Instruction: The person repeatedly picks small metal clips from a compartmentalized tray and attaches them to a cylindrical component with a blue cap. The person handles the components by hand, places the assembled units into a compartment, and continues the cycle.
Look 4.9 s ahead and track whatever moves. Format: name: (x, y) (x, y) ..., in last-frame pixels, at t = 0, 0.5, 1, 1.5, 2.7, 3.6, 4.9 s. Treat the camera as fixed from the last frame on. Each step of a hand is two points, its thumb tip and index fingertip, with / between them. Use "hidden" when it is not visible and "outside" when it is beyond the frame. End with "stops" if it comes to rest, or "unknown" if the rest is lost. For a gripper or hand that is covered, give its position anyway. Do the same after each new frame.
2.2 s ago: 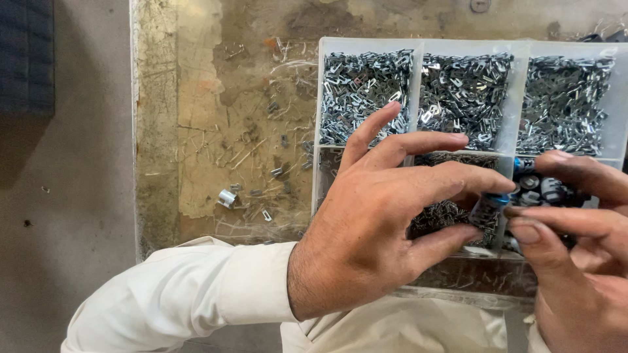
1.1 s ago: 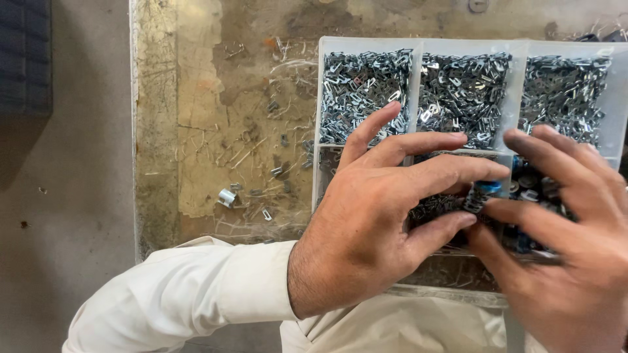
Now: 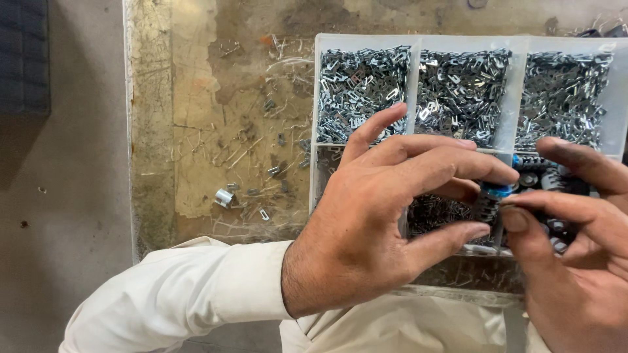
grey lock cylinder with blue cap: (491, 202) (494, 207) (493, 210) (488, 208) (492, 215) (491, 223) (488, 195)
left hand: (480, 242)/(508, 177) (481, 246)/(506, 176) (479, 249)/(506, 183) (477, 246)/(504, 180) (478, 252)/(510, 196) (475, 249)/(526, 204) (479, 232)/(506, 164)
right hand: (510, 211)/(519, 206) (485, 215)/(507, 203) (514, 227)/(519, 222) (498, 224)/(509, 216) (511, 226)/(512, 220) (515, 229)/(519, 224) (473, 229)/(496, 204)

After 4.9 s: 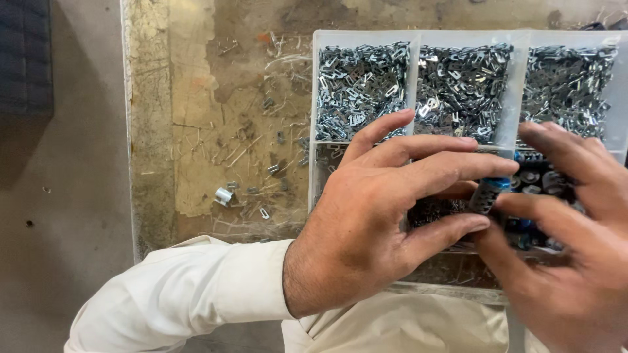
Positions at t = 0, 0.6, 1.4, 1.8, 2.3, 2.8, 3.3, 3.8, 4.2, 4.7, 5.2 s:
grey lock cylinder with blue cap: (489, 193) (488, 213) outside outside outside (460, 332) (454, 318) (461, 321) (459, 315) (462, 315) (457, 313)
black-headed keys on a ring: hidden hidden hidden outside outside (591, 232) stops
left hand: (480, 231)/(506, 162) (481, 248)/(505, 184) outside outside/(469, 345) outside/(478, 336) outside/(458, 305) (459, 344)/(452, 295) (467, 348)/(461, 296) (466, 343)/(459, 293) (468, 343)/(462, 291) (459, 340)/(456, 287)
right hand: (474, 227)/(497, 201) (508, 222)/(522, 219) outside outside outside outside (583, 271)/(609, 253) (542, 280)/(553, 257) (538, 284)/(547, 261) (503, 314)/(519, 306) (480, 319)/(491, 307)

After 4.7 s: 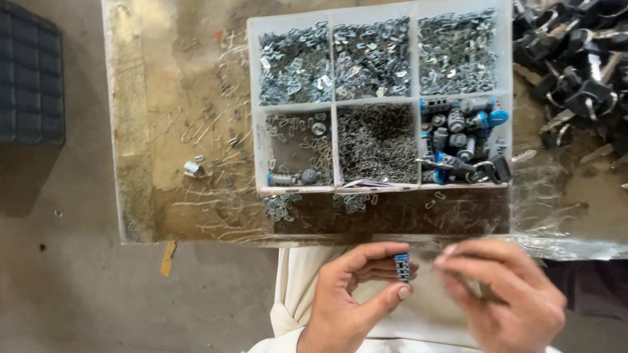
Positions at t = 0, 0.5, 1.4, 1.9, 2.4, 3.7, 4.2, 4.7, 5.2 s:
grey lock cylinder with blue cap: (402, 269) (394, 263) (315, 259) (293, 251) (311, 254) (302, 249) (354, 261) (369, 262) (377, 262)
left hand: (407, 292)/(403, 249) (397, 288)/(392, 240) (323, 277)/(312, 234) (300, 271)/(290, 234) (318, 274)/(310, 235) (311, 268)/(299, 232) (358, 283)/(351, 239) (375, 284)/(366, 240) (381, 285)/(374, 243)
right hand: (437, 263)/(447, 251) (416, 269)/(423, 255) (337, 257)/(321, 228) (317, 247)/(296, 222) (338, 245)/(338, 232) (332, 254)/(321, 232) (375, 266)/(376, 254) (412, 264)/(406, 243) (430, 249)/(431, 236)

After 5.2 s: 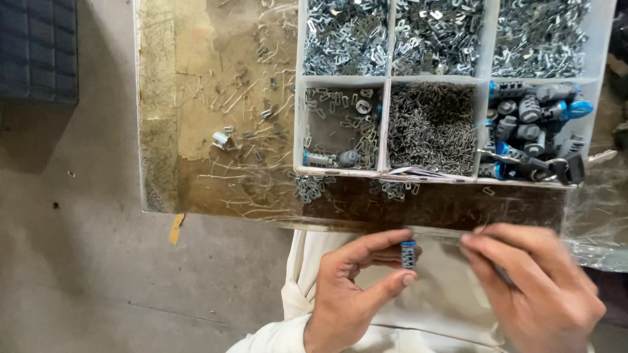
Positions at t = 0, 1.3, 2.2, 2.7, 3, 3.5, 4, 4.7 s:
grey lock cylinder with blue cap: (408, 255) (408, 257) (327, 237) (327, 236) (350, 244) (366, 247) (362, 247) (325, 238)
left hand: (412, 280)/(405, 235) (410, 282)/(405, 235) (335, 257)/(324, 216) (335, 258)/(324, 216) (356, 268)/(349, 224) (371, 270)/(363, 224) (369, 270)/(360, 225) (332, 261)/(322, 217)
right hand: (467, 246)/(471, 232) (425, 265)/(428, 249) (350, 219)/(341, 192) (358, 231)/(353, 209) (373, 243)/(373, 228) (379, 252)/(382, 238) (381, 247)/(379, 230) (355, 228)/(347, 202)

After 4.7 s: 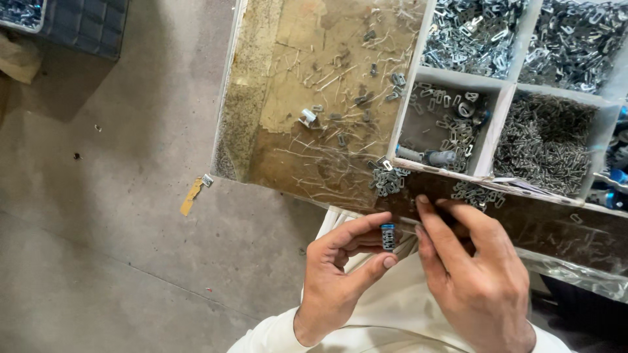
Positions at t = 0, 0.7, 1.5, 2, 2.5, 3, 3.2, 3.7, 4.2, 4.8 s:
grey lock cylinder with blue cap: (389, 237) (424, 253) (400, 239) (433, 259) (445, 260) (457, 265) (469, 280) (467, 281) (468, 280) hidden
black-headed keys on a ring: outside outside outside outside outside outside outside (588, 306) (508, 289) hidden
grey lock cylinder with blue cap: (442, 158) (442, 158) (442, 158) (442, 158) (442, 158) (442, 158) (442, 158) (442, 158) (442, 158) (477, 209)
left hand: (395, 262)/(387, 215) (429, 279)/(424, 231) (408, 261)/(398, 217) (435, 284)/(430, 235) (445, 285)/(445, 234) (447, 283)/(455, 244) (458, 296)/(461, 270) (462, 296)/(461, 270) (464, 293)/(465, 267) (480, 187)/(459, 168)
right hand: (426, 233)/(427, 205) (448, 265)/(453, 250) (430, 245)/(435, 219) (451, 263)/(462, 246) (456, 273)/(461, 257) (470, 273)/(482, 248) (480, 281)/(494, 254) (579, 284)/(568, 257) (486, 286)/(481, 256) (596, 285)/(618, 239)

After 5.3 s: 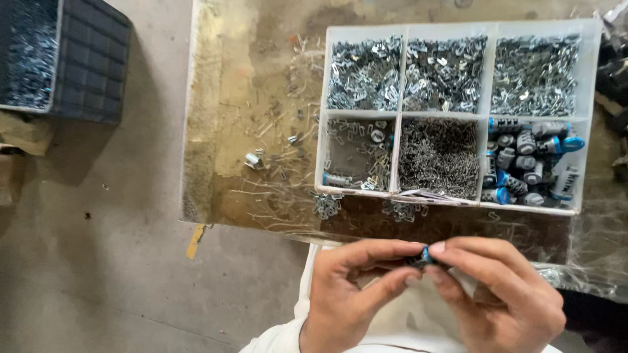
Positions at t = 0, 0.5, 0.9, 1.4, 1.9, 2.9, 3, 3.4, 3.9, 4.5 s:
grey lock cylinder with blue cap: (422, 258) (425, 224) (448, 133) (439, 131) (442, 136) stops
left hand: (415, 279)/(418, 242) (422, 256)/(420, 206) (445, 161)/(466, 114) (437, 172)/(456, 121) (436, 181)/(459, 128) (437, 181)/(456, 130) (438, 179)/(459, 131) stops
right hand: (434, 267)/(446, 246) (477, 203)/(497, 162) (465, 177)/(473, 150) (479, 181)/(485, 173) (473, 180)/(489, 178) (472, 192)/(487, 189) (470, 190)/(485, 187) (462, 183)/(476, 168) (475, 185)/(485, 180) (485, 190)/(493, 185)

